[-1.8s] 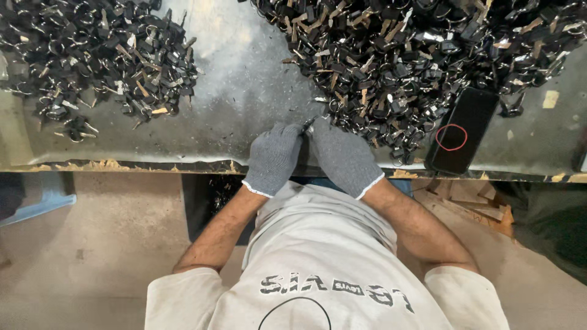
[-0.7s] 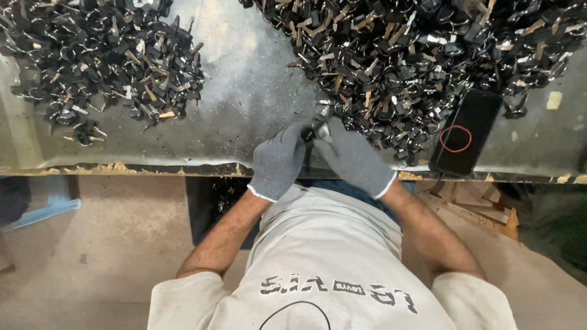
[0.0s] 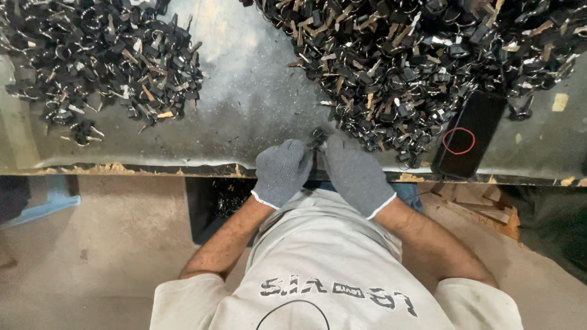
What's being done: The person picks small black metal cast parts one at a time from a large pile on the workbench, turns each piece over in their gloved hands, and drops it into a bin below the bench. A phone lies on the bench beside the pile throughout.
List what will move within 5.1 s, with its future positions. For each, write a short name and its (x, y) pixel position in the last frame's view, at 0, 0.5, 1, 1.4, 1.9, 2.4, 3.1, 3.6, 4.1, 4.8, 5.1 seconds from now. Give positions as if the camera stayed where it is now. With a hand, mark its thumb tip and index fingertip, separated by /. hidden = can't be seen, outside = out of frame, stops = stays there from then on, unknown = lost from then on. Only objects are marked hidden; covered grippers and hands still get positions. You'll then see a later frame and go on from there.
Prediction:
black-headed keys on a ring: (317, 138) (206, 87) stops
black-headed keys on a ring: hidden hidden (307, 139) (312, 134) (312, 135) (311, 135) (316, 146) (309, 134) stops
left hand: (310, 152)/(302, 153) (286, 79)/(277, 62) (302, 144)/(292, 125) (304, 145)/(294, 131) (301, 147)/(303, 138) (304, 147)/(301, 145) (302, 154)/(309, 140) (312, 147)/(306, 129) (306, 148)/(296, 117) (305, 147)/(304, 138) (304, 149)/(306, 138)
right hand: (325, 149)/(335, 138) (319, 155)/(333, 143) (328, 152)/(342, 141) (321, 144)/(334, 137) (318, 158)/(325, 136) (324, 152)/(330, 134) (324, 175)/(329, 153) (327, 164)/(338, 148) (321, 151)/(329, 127) (323, 149)/(330, 141) (327, 146)/(330, 142)

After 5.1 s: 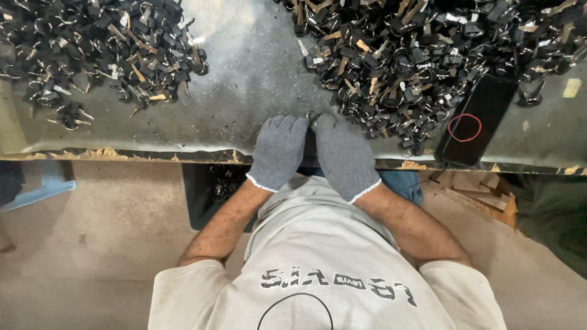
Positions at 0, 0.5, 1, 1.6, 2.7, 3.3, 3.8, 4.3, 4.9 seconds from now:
black-headed keys on a ring: (312, 119) (311, 119) (313, 129) (314, 121) (311, 124) (322, 130) (201, 73) stops
black-headed keys on a ring: (310, 60) (310, 60) (310, 60) (310, 60) (310, 60) (310, 60) (317, 91) (324, 120) (312, 115)
left hand: (303, 133)/(305, 122) (298, 135)/(304, 118) (301, 134)/(297, 131) (304, 143)/(300, 140) (305, 149)/(302, 145) (311, 147)/(310, 139) (300, 72)/(311, 55) (327, 133)/(322, 120) (304, 131)/(304, 122)
right hand: (327, 130)/(330, 126) (317, 138)/(323, 133) (324, 144)/(335, 128) (323, 134)/(332, 130) (314, 144)/(323, 135) (328, 143)/(339, 139) (315, 149)/(326, 135) (321, 149)/(330, 145) (326, 127)/(333, 123)

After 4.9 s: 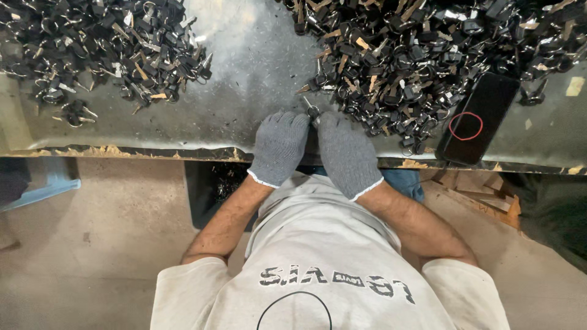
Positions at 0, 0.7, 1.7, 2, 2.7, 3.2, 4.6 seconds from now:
left hand: (305, 128)/(305, 119) (306, 131)/(299, 128) (305, 127)/(305, 114) (305, 132)/(310, 116) (307, 127)/(309, 108) (306, 130)/(312, 114) (304, 130)/(306, 115)
right hand: (327, 125)/(334, 121) (326, 140)/(333, 109) (321, 133)/(330, 120) (332, 128)/(335, 119) (325, 130)/(334, 122) (321, 140)/(327, 127) (325, 142)/(338, 133)

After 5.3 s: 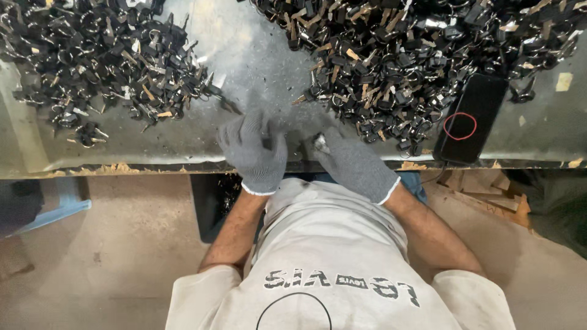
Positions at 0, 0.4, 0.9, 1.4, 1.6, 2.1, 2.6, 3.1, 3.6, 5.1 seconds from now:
black-headed keys on a ring: (225, 102) (204, 91) stops
black-headed keys on a ring: (310, 94) (323, 123) (315, 123) (315, 116) (312, 119) (310, 126) (312, 117) (306, 116) (308, 116) (315, 128)
left hand: (276, 123)/(265, 106) (312, 135)/(312, 119) (305, 137)/(305, 126) (305, 137)/(306, 128) (305, 139)/(300, 135) (305, 145)/(297, 143) (306, 130)/(305, 117) (300, 137)/(301, 126) (303, 135)/(303, 128) (300, 144)/(309, 129)
right hand: (318, 154)/(326, 136) (324, 162)/(328, 143) (327, 134)/(333, 117) (324, 137)/(330, 124) (326, 140)/(331, 125) (311, 151)/(320, 136) (330, 140)/(344, 131) (318, 130)/(326, 129) (325, 130)/(330, 116) (319, 143)/(331, 139)

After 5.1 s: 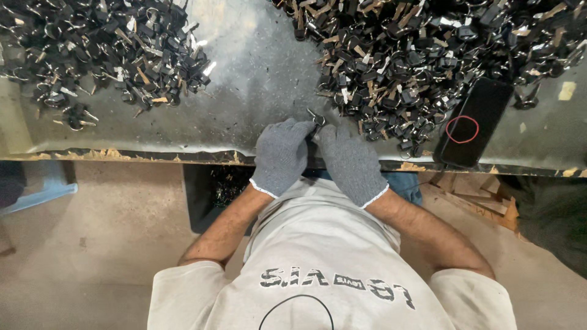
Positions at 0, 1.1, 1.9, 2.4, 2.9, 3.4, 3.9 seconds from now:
black-headed keys on a ring: (316, 123) (195, 16) stops
black-headed keys on a ring: hidden (326, 80) (315, 113) (315, 114) (319, 123) (316, 126) (324, 140)
left hand: (301, 139)/(311, 124) (313, 83)/(333, 66) (305, 128)/(308, 120) (304, 131)/(308, 120) (302, 134)/(297, 131) (307, 138)/(299, 139) (323, 131)/(348, 122)
right hand: (319, 139)/(332, 136) (320, 146)/(331, 118) (324, 134)/(331, 125) (326, 131)/(331, 130) (328, 142)/(338, 127) (329, 131)/(337, 127) (318, 173)/(320, 160)

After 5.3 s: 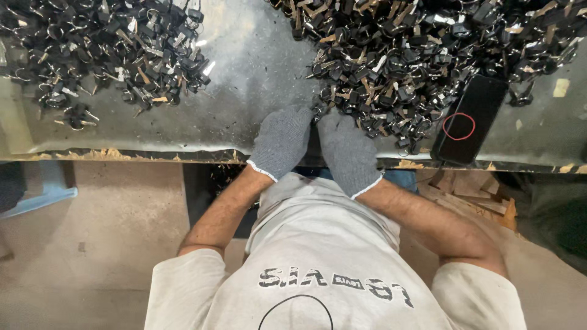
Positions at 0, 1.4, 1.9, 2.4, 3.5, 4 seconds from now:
black-headed keys on a ring: (316, 115) (315, 118) (314, 117) (311, 126) (260, 101) (199, 79)
black-headed keys on a ring: hidden hidden hidden (325, 94) (325, 94) (335, 132)
left hand: (305, 127)/(307, 119) (302, 132)/(305, 108) (304, 135)/(299, 107) (300, 134)/(303, 113) (278, 115)/(279, 104) (328, 130)/(329, 121)
right hand: (332, 119)/(340, 122) (326, 134)/(334, 108) (320, 128)/(329, 108) (324, 145)/(331, 137) (322, 145)/(335, 135) (330, 155)/(335, 143)

